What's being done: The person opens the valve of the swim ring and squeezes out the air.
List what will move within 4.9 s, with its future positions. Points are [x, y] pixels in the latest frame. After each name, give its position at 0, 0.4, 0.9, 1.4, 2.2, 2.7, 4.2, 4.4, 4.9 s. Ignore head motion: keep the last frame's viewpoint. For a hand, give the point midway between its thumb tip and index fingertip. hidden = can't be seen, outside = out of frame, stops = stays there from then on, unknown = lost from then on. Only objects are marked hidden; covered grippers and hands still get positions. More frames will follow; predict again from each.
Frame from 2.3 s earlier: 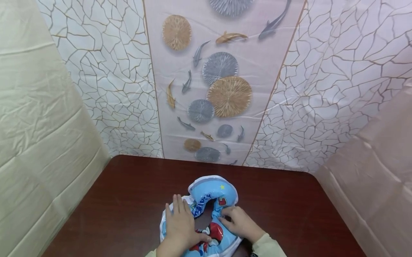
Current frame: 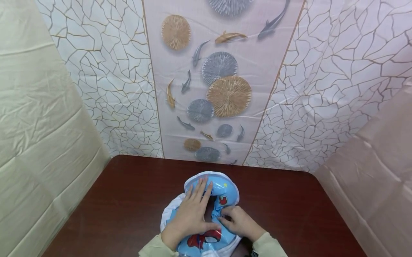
blue Spider-Man swim ring: [205, 216] [203, 219] [203, 220] [202, 222] [200, 222] [200, 222] [197, 223] stops
left hand: [220, 202] [218, 210] [215, 212] [216, 214] [214, 219] [213, 222] [214, 211] [212, 206] [206, 197]

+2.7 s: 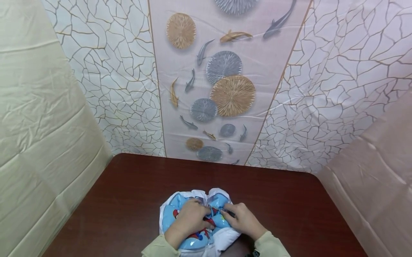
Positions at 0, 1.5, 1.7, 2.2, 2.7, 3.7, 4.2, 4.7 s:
left hand: [216, 222] [217, 210] [214, 206] [209, 197] [212, 209] [215, 215] [214, 218] [208, 206]

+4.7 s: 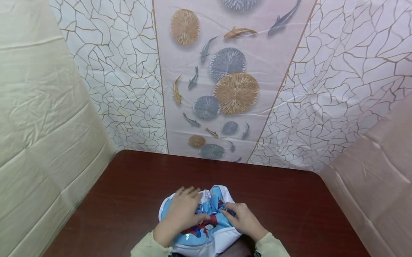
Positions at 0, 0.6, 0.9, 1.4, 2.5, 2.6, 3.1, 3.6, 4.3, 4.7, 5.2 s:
left hand: [210, 203] [200, 213] [202, 218] [204, 222] [204, 226] [204, 220] [216, 206] [217, 214] [214, 219] [213, 216] [216, 212]

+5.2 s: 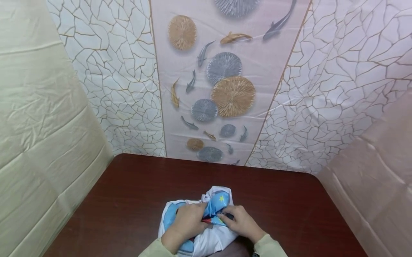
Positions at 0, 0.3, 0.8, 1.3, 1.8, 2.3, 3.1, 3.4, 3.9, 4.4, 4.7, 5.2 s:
left hand: [214, 215] [225, 207] [225, 215] [217, 216] [199, 200] [201, 209] [204, 223] [204, 222] [204, 222] [203, 211] [196, 207] [190, 204]
right hand: [224, 217] [225, 217] [222, 219] [223, 221] [223, 219] [224, 218] [222, 218] [221, 218] [221, 218] [223, 218] [223, 217] [231, 208]

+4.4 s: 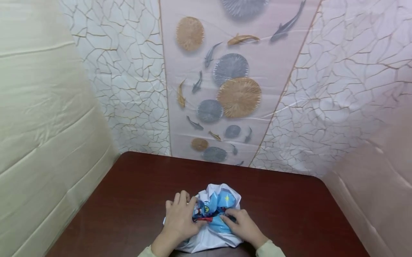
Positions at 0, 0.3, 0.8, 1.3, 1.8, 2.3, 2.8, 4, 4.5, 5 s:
blue Spider-Man swim ring: [209, 221] [207, 219] [206, 219] [209, 222] [209, 226] [208, 228] [208, 231] [209, 228] [210, 219] [209, 229]
left hand: [207, 210] [199, 206] [194, 203] [199, 204] [200, 205] [202, 204] [202, 207] [171, 199] [190, 186] [189, 189]
right hand: [227, 218] [227, 217] [235, 208] [237, 195] [240, 201] [237, 204] [237, 206] [261, 209] [246, 183] [244, 197]

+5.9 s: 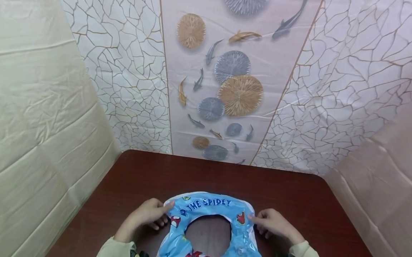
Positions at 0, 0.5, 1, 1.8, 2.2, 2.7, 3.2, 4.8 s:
blue Spider-Man swim ring: [209, 232] [209, 229] [211, 226] [212, 220] stops
left hand: [176, 208] [171, 203] [172, 211] [165, 213] [159, 210] [163, 232] [159, 234] [161, 240]
right hand: [256, 218] [260, 221] [264, 226] [268, 224] [272, 228] [267, 234] [269, 236] [272, 241]

